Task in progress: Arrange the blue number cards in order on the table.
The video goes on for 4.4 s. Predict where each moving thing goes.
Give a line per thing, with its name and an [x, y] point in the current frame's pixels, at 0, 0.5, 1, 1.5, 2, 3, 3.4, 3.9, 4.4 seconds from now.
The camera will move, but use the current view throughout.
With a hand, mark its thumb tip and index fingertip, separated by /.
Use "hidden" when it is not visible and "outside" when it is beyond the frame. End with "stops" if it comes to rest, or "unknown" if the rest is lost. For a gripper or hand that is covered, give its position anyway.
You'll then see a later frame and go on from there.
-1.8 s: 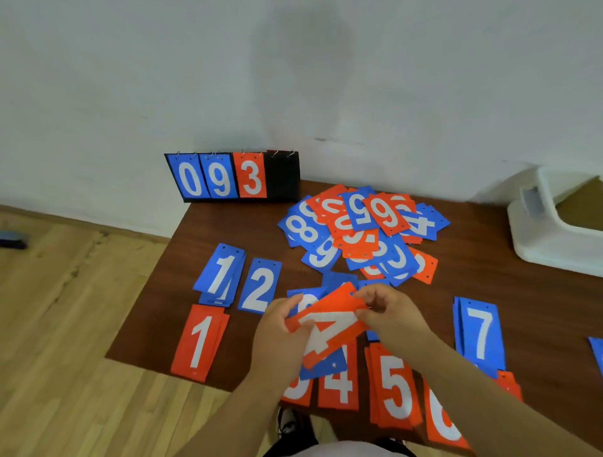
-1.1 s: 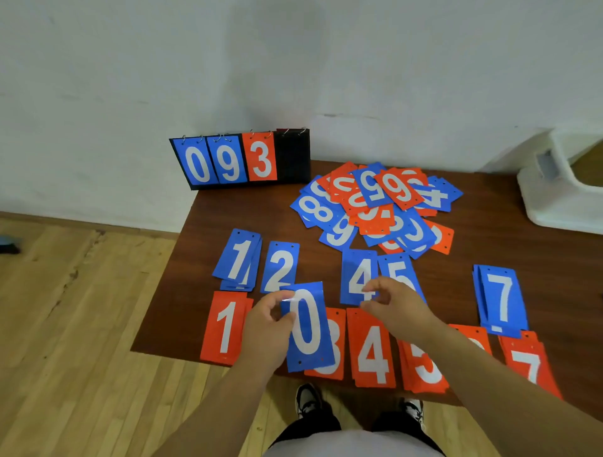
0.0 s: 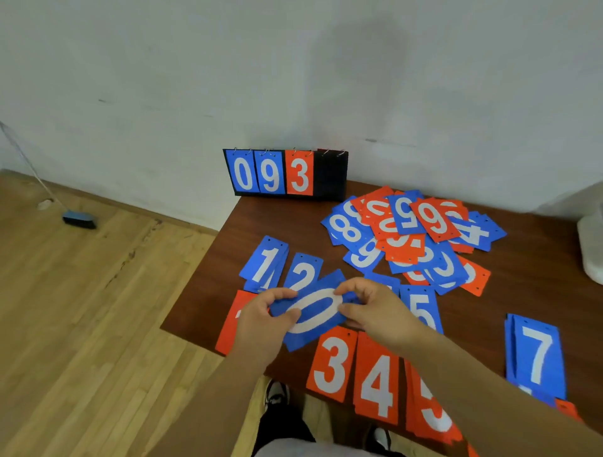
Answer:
blue 0 card: [314, 310] [234, 265] [232, 256] stops
blue 5 card: [405, 213] [405, 213] [405, 213] [405, 213] [405, 213] [398, 212] [396, 220] [307, 229] [280, 248]
blue 4 card: [470, 232] [470, 232] [470, 232] [470, 232] [470, 232] [483, 244] [529, 256] [400, 263] [375, 296]
left hand: [298, 307]/[297, 295] [211, 275]/[219, 260] [226, 263]/[225, 247] [310, 232]/[304, 207] [401, 223]/[390, 199] [389, 192]/[389, 185] [378, 205]/[386, 197] [296, 233]/[300, 218] [262, 256]/[266, 239]
right hand: [339, 305]/[333, 294] [249, 253]/[243, 243] [292, 260]/[299, 251] [379, 252]/[410, 237] [478, 243]/[507, 236] [492, 246]/[510, 234] [541, 264]/[543, 260] [405, 278]/[409, 263] [373, 303]/[387, 293]

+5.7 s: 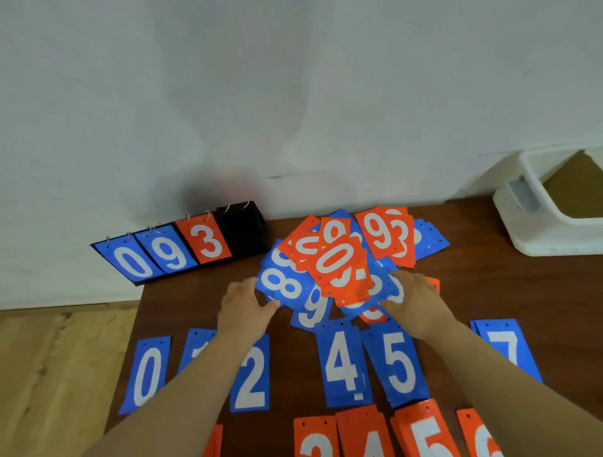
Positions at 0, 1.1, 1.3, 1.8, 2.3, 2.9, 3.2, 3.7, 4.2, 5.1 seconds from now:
blue 8 card: [281, 258] [279, 259] [267, 259] [254, 306] [217, 370] [266, 411] [327, 435] outside [448, 436] [595, 359]
red 6 card: [380, 232] [382, 230] [385, 229] [312, 328] [223, 350] [360, 407] [472, 444] [480, 446] stops
left hand: [278, 299]/[255, 276] [269, 260]/[264, 249] [249, 257]/[248, 243] [230, 283]/[237, 268] [197, 356]/[173, 320] [242, 393]/[239, 366] [306, 419]/[309, 390] outside/[412, 456] outside [550, 371]/[567, 357]
right hand: [379, 302]/[388, 276] [373, 241]/[388, 229] [388, 236]/[389, 222] [320, 303]/[307, 288] [247, 328]/[261, 295] [375, 420]/[369, 409] [498, 449]/[480, 431] [503, 451]/[498, 437] [505, 439]/[499, 427] outside

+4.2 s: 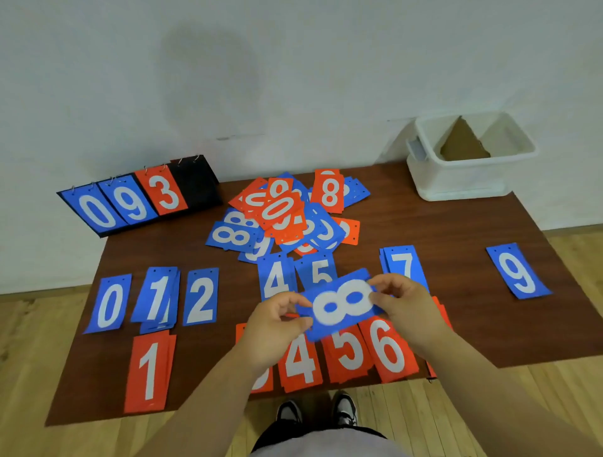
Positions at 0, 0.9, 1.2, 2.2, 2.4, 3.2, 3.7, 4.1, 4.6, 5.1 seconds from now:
blue 8 card: [340, 303] [461, 256] [447, 265] [441, 262] stops
blue 8 card: [232, 236] [232, 236] [232, 236] [232, 236] [234, 235] [223, 228] [241, 224] [275, 225] [331, 232] [399, 234]
red 8 card: [329, 191] [329, 191] [329, 191] [329, 191] [329, 191] [342, 189] [351, 186] [316, 226] [332, 267] [378, 286]
left hand: [310, 318]/[312, 305] [414, 257]/[422, 244] [373, 266]/[361, 250] [223, 239]/[201, 222] [232, 231]/[207, 214] [216, 220]/[208, 214] [227, 210]/[225, 203] [261, 210]/[265, 202] [310, 253]/[308, 218] [350, 273]/[353, 262]
right hand: [372, 293]/[367, 285] [474, 260]/[477, 252] [459, 269]/[457, 259] [306, 232]/[320, 218] [299, 218]/[317, 204] [344, 191]/[351, 182] [357, 190]/[357, 178] [327, 229]/[319, 213] [353, 244]/[349, 234] [440, 236]/[431, 221]

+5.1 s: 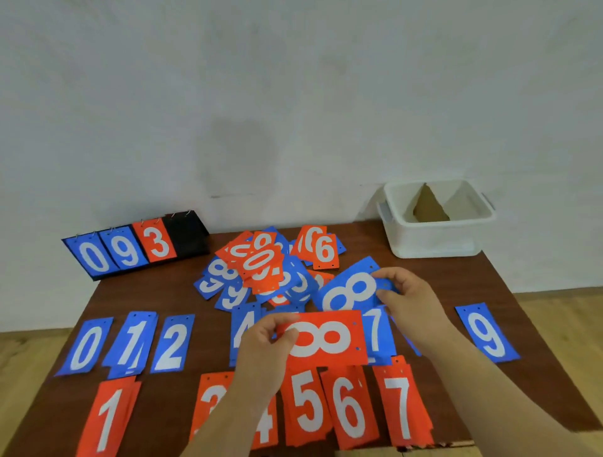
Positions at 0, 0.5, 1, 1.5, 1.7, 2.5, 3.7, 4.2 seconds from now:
blue 8 card: [350, 290] [429, 336] [473, 375] [472, 371] [436, 335] [415, 327] stops
red 8 card: [320, 339] [354, 342] [375, 343] [418, 347] [415, 367] [453, 376] hidden hidden
left hand: [296, 325]/[299, 315] [337, 344]/[340, 330] [358, 350]/[367, 336] [413, 366]/[409, 343] [414, 391]/[409, 366] [439, 384]/[421, 360] [226, 300]/[205, 286] [217, 287]/[197, 267]
right hand: [382, 293]/[373, 279] [461, 321]/[455, 306] [507, 364]/[497, 349] [496, 348]/[482, 339] [454, 311]/[438, 304] [457, 372]/[451, 359] [303, 280]/[321, 267] [311, 256]/[339, 249]

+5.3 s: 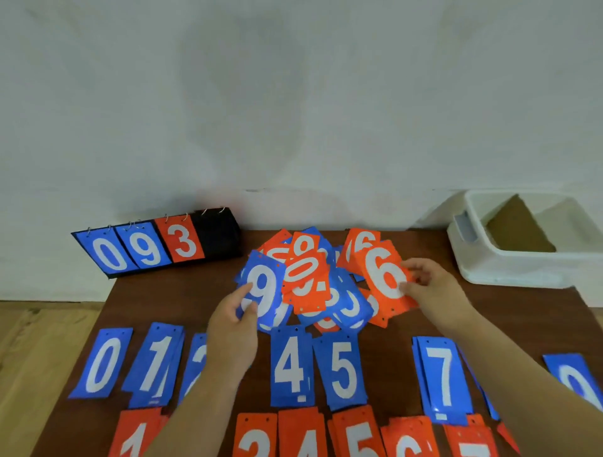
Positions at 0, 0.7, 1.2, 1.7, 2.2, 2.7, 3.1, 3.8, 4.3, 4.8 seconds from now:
red 8 card: [509, 436] [509, 436] [509, 436] [509, 436] [509, 436] outside outside outside stops
blue 9 card: [260, 288] [468, 366] [453, 414] [454, 417] [491, 421] [489, 442] [506, 435] [562, 382] [563, 375] [563, 375]
red 9 card: [387, 277] [514, 417] [565, 448] outside outside outside stops
left hand: [251, 301]/[251, 281] [501, 420]/[474, 373] [453, 437]/[451, 402] [449, 443]/[455, 407] [511, 449]/[505, 415] outside/[491, 433] outside/[522, 438] [541, 448]/[539, 424] [472, 412]/[435, 370] [284, 347]/[249, 323]
right hand: [401, 286]/[401, 270] [549, 418]/[563, 403] [590, 447]/[585, 441] outside outside/[600, 441] outside outside [600, 391]/outside [540, 377]/[534, 337] [396, 336]/[404, 306]

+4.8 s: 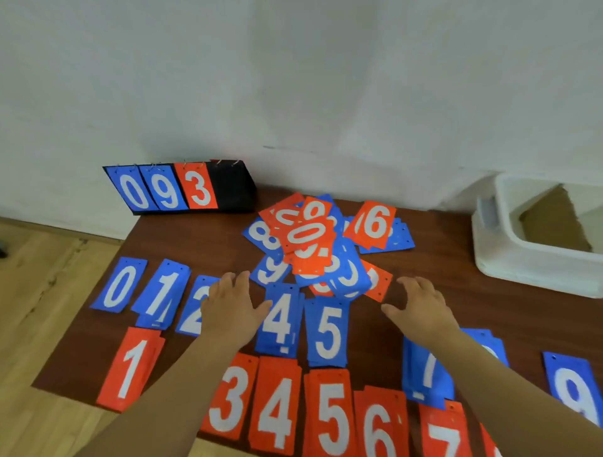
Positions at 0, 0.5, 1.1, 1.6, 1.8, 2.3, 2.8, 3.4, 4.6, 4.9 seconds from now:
blue 9 card: [271, 270] [275, 264] [248, 248] [223, 246] [237, 254] [236, 372] [189, 392] [234, 318] [601, 398] outside
blue 5 card: hidden [347, 265] [366, 249] [387, 242] [376, 257] [384, 330] [332, 329] [325, 327] stops
left hand: [270, 297]/[243, 270] [280, 270]/[259, 251] [246, 243]/[247, 226] [215, 246]/[220, 234] [229, 259]/[232, 240] [223, 372]/[225, 353] [187, 387]/[186, 370] [235, 319]/[239, 304] [551, 392]/[554, 375] [541, 371]/[531, 346]
right hand: [383, 308]/[400, 282] [335, 278]/[359, 263] [379, 262]/[383, 256] [396, 254]/[397, 248] [380, 273]/[384, 259] [397, 344]/[392, 328] [343, 330]/[338, 319] [300, 322]/[300, 309] [592, 402]/[587, 384] [589, 385]/[591, 367]

